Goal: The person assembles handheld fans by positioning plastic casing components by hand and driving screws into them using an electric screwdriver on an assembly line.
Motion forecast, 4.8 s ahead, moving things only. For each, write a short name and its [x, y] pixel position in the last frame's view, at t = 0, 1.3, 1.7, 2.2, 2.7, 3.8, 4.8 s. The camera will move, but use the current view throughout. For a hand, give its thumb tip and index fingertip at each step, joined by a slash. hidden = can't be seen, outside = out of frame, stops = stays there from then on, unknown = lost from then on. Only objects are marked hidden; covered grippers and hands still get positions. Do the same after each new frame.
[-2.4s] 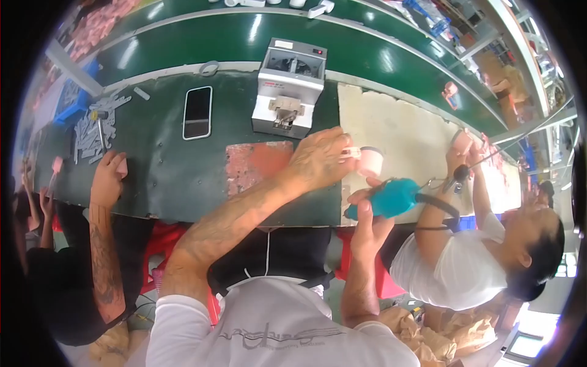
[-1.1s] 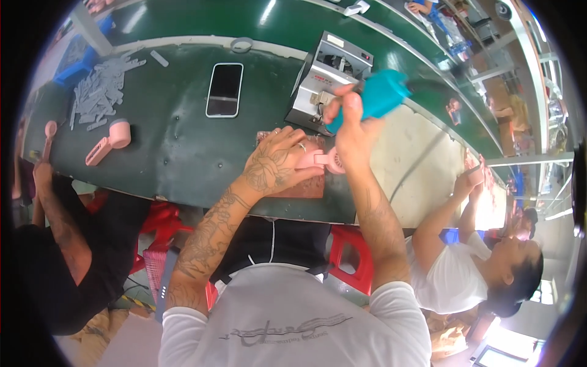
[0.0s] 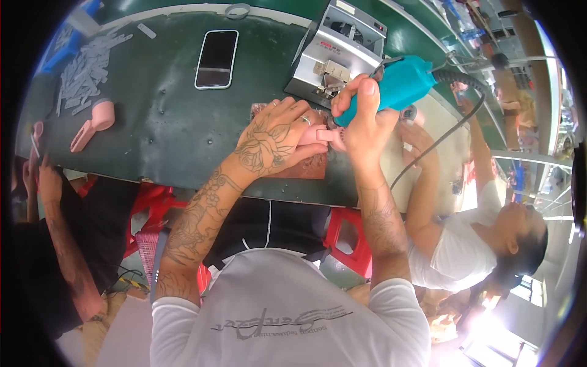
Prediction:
teal electric screwdriver: [390, 89] [399, 114] [389, 110] [447, 125] [417, 101] [418, 196] [431, 110]
pink handheld fan: [326, 137] [324, 138] [315, 131] [319, 166] [126, 133] [110, 109] [110, 109]
pink handheld fan: hidden [411, 145] [411, 145] [411, 145] [411, 145] [410, 136] [328, 135]
left hand: [320, 150]/[311, 122] [311, 138]/[307, 129] [308, 134]/[315, 120] [305, 168]/[314, 157] [124, 142]/[117, 131] [420, 145]/[405, 115] [318, 141]/[317, 126]
right hand: [362, 78]/[349, 86] [370, 104]/[357, 103] [355, 108]/[344, 112] [462, 117]/[437, 97] [412, 87]/[395, 89] [405, 198]/[400, 175] [423, 111]/[384, 74]

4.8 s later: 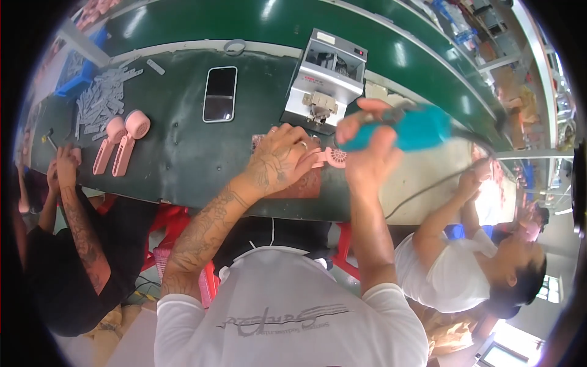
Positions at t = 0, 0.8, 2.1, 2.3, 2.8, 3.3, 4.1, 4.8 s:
teal electric screwdriver: [402, 130] [380, 112] [382, 90] [370, 91] [384, 137] [381, 146] [381, 151] [377, 151]
pink handheld fan: [323, 158] [321, 154] [318, 156] [319, 158] [318, 154] [313, 157] stops
right hand: [387, 134]/[360, 101] [354, 110]/[343, 99] [354, 78]/[347, 75] [342, 82]/[339, 83] [361, 134]/[348, 120] [365, 144]/[345, 123] [367, 154]/[345, 123] [357, 156]/[341, 124]

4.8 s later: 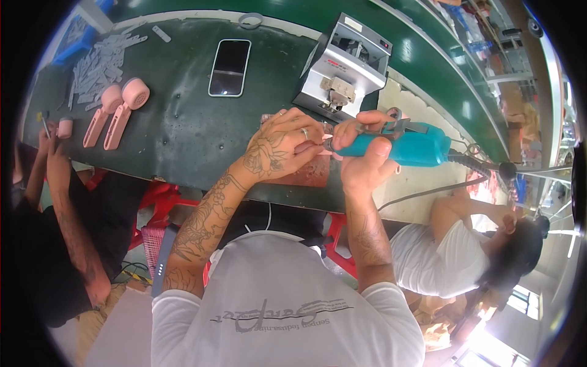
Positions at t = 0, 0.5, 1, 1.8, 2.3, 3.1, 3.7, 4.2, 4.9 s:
teal electric screwdriver: [399, 147] [404, 147] [401, 146] [413, 181] [401, 197] [400, 227] [401, 207] [414, 123] [397, 99]
pink handheld fan: [326, 145] [328, 144] [330, 144] [315, 174] [125, 118] [81, 104] stops
pink handheld fan: [393, 117] [393, 117] [393, 117] [393, 117] [393, 117] [401, 139] [371, 160] [330, 154] [331, 149]
left hand: [317, 152]/[314, 144] [314, 149]/[314, 143] [315, 154]/[317, 145] [311, 172]/[329, 161] [128, 130]/[120, 116] [407, 154]/[389, 142] [342, 163]/[345, 148] [317, 154]/[316, 140] [322, 159]/[316, 132]
right hand: [382, 149]/[361, 114] [397, 147]/[375, 120] [385, 142]/[368, 126] [416, 179]/[386, 154] [402, 203]/[377, 176] [379, 231]/[368, 202] [383, 209]/[368, 184] [398, 116]/[377, 93] [373, 88]/[362, 85]

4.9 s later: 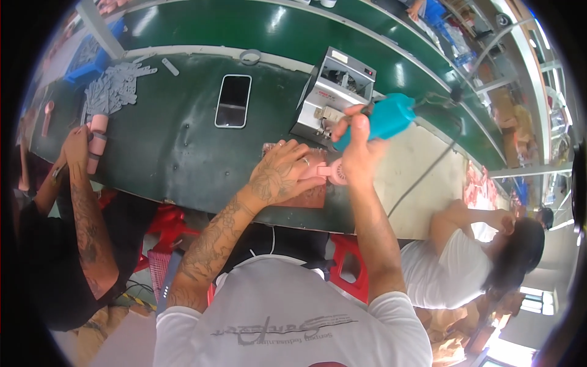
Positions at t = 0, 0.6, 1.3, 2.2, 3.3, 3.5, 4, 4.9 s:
teal electric screwdriver: [380, 120] [375, 135] [378, 127] [387, 151] [385, 156] [384, 157] [385, 160] [377, 160]
left hand: [319, 183]/[312, 159] [319, 181]/[310, 161] [320, 184]/[311, 162] [312, 178]/[318, 158] [313, 183]/[314, 173] stops
right hand: [357, 113]/[349, 112] [352, 132]/[344, 131] [356, 121]/[347, 122] [368, 148]/[357, 139] [368, 158]/[350, 144] [367, 160]/[350, 145] stops

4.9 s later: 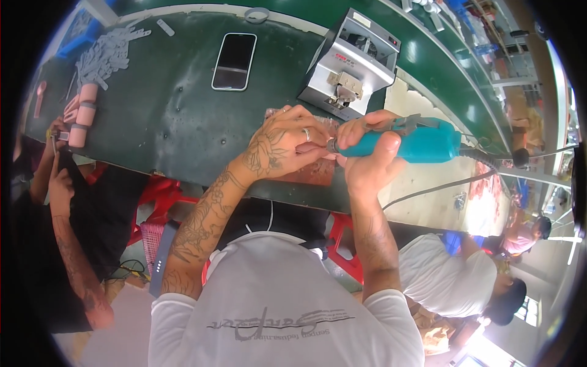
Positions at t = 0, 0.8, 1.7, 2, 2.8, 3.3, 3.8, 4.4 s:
teal electric screwdriver: [405, 141] [413, 145] [403, 142] [401, 141] [420, 182] [411, 158] [404, 126] [404, 126]
pink handheld fan: [329, 149] [330, 147] [329, 146] [330, 144] [146, 85] [133, 73] stops
left hand: [321, 156]/[320, 144] [321, 152]/[321, 141] [322, 147]/[328, 139] [319, 144]/[331, 131] [138, 98]/[136, 84] [211, 59]/[209, 46] [208, 62]/[206, 59] [225, 58]/[220, 57]
right hand: [397, 142]/[367, 116] [406, 144]/[380, 116] [382, 138]/[369, 129] [377, 139]/[365, 131] [404, 178]/[406, 154] [384, 159]/[413, 143] [235, 263]/[232, 263] [222, 295]/[202, 274]

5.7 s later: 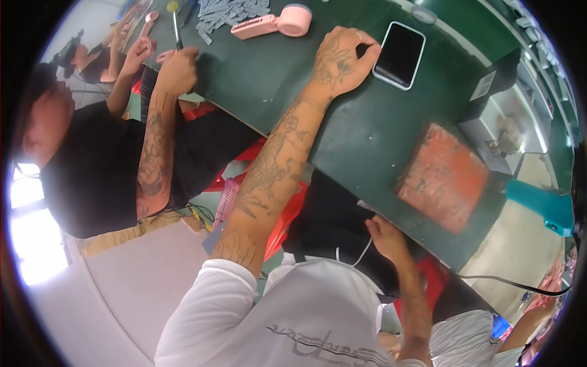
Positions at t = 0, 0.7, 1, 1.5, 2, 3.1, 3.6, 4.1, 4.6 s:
right hand: [367, 223]/[371, 220] [377, 202]/[375, 196] [384, 199]/[383, 192] [381, 194]/[381, 188] [384, 195]/[385, 191] unknown

